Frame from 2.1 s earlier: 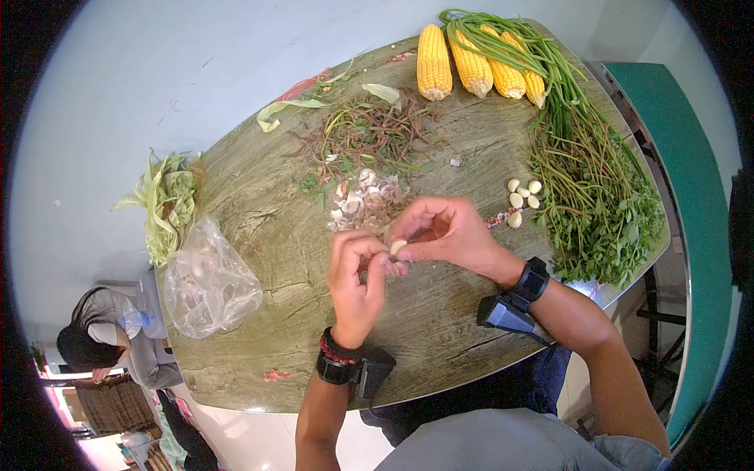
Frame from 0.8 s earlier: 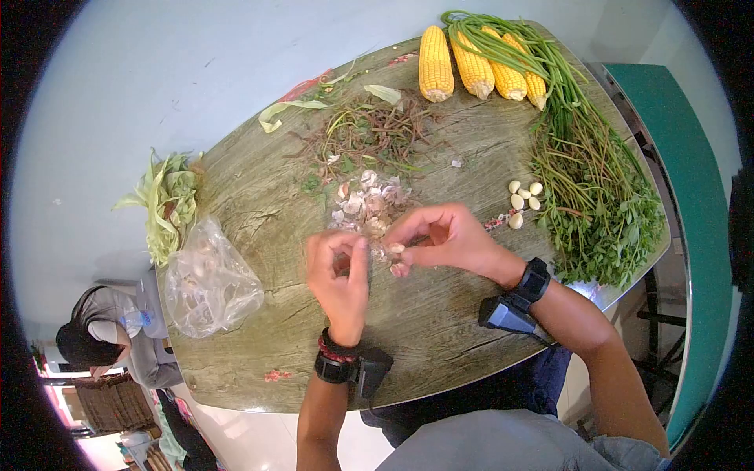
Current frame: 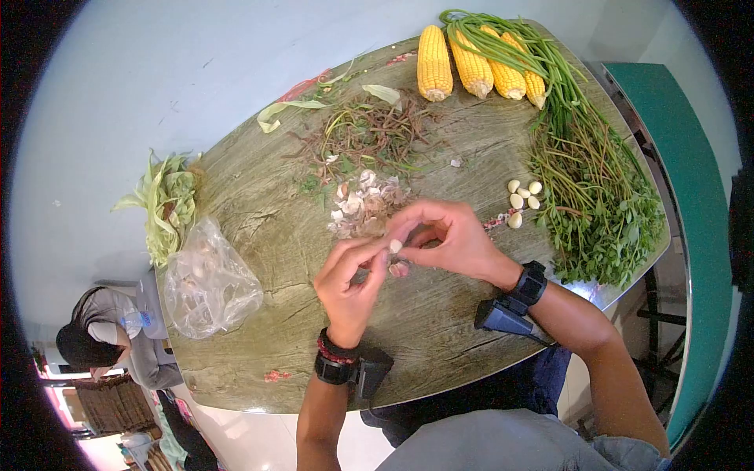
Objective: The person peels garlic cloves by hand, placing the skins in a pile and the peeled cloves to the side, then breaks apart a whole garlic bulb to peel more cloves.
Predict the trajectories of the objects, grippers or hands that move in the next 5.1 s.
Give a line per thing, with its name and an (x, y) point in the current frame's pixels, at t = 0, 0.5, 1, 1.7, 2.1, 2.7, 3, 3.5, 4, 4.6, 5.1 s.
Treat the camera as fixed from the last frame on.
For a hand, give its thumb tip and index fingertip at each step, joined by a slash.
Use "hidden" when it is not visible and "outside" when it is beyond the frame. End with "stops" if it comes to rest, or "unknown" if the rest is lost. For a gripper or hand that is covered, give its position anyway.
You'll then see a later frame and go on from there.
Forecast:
left hand: (384, 252)/(383, 240) (386, 252)/(383, 240) (378, 251)/(377, 244) (385, 254)/(381, 242) (382, 254)/(383, 245) (384, 252)/(384, 246) (381, 251)/(382, 247) (379, 248)/(374, 246) (379, 249)/(377, 246) (370, 247)/(368, 243) (365, 244)/(360, 224)
right hand: (401, 251)/(390, 226) (401, 250)/(393, 229) (401, 252)/(391, 233) (404, 253)/(396, 240) (405, 253)/(398, 242) (404, 255)/(399, 242) (402, 254)/(395, 239) (402, 252)/(395, 238) (401, 253)/(389, 240) (402, 248)/(391, 237) (407, 238)/(391, 233)

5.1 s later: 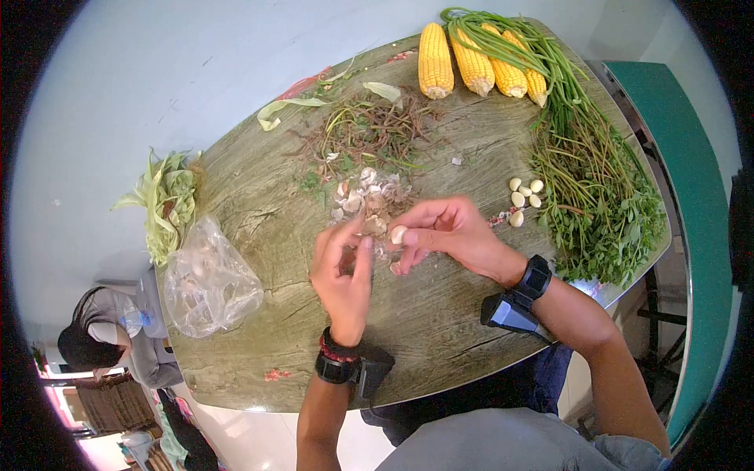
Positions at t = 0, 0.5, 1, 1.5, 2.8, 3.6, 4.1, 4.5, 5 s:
small pale garlic clove: (398, 234) (400, 253) (400, 267) (401, 265) (402, 253) stops
left hand: (366, 242)/(361, 222) (402, 266)/(393, 240) (412, 274)/(402, 256) (411, 273)/(403, 253) (391, 256)/(391, 245) (392, 259)/(391, 248) stops
right hand: (408, 236)/(392, 231) (408, 259)/(395, 250) (407, 266)/(401, 267) (408, 263)/(400, 265) (406, 254)/(409, 246) (407, 257)/(409, 248) stops

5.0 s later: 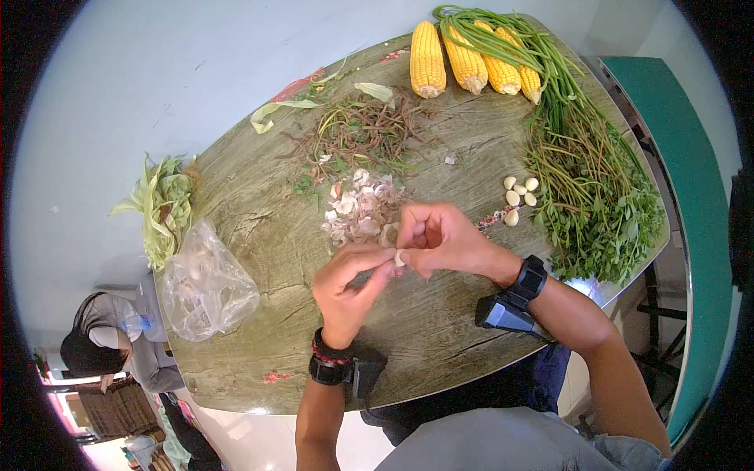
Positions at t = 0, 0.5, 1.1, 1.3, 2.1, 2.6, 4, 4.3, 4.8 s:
left hand: (388, 263)/(387, 251) (387, 260)/(385, 246) (381, 261)/(376, 255) (376, 258)/(371, 250) (382, 259)/(376, 252) (381, 259)/(376, 250) (366, 253)/(360, 247) (369, 255)/(365, 235) (385, 264)/(378, 243)
right hand: (400, 263)/(404, 251) (400, 255)/(406, 244) (397, 264)/(399, 254) (396, 261)/(399, 253) (398, 258)/(404, 247) (396, 250)/(400, 242) (398, 265)/(390, 258) (402, 250)/(387, 246) (400, 257)/(388, 246)

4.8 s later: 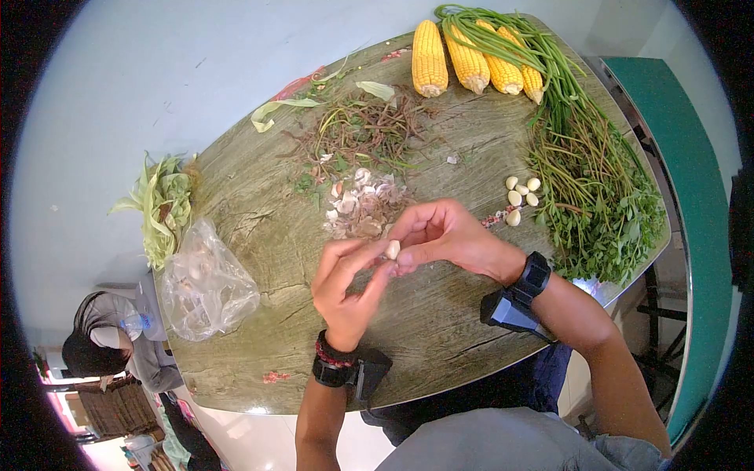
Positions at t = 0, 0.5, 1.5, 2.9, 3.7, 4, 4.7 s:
left hand: (387, 264)/(379, 242) (387, 263)/(379, 246) (384, 256)/(383, 251) (390, 264)/(383, 243) (382, 259)/(377, 245) (380, 258)/(377, 246) (361, 248)/(355, 246)
right hand: (402, 257)/(390, 245) (401, 261)/(395, 249) (399, 268)/(402, 260) (405, 248)/(393, 243) (400, 250)/(395, 246) (401, 252)/(391, 245) (398, 268)/(386, 241)

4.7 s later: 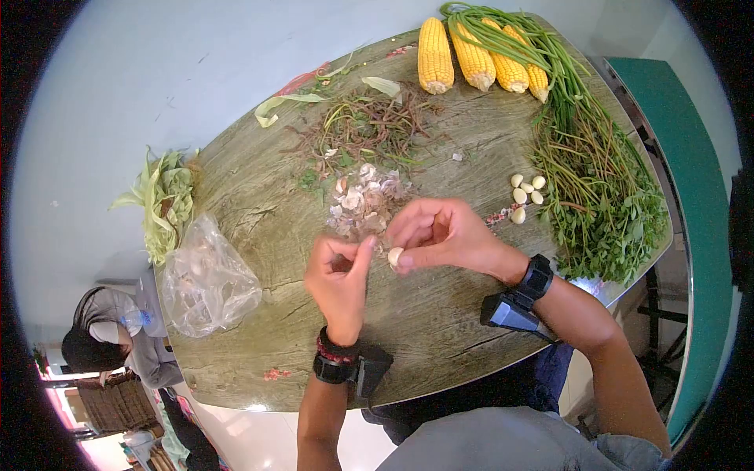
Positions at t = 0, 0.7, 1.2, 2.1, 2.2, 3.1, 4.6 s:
left hand: (366, 244)/(359, 242) (393, 258)/(386, 240) (393, 262)/(388, 248) (388, 261)/(384, 252) (389, 258)/(385, 250) (385, 256)/(381, 245) (389, 258)/(386, 250)

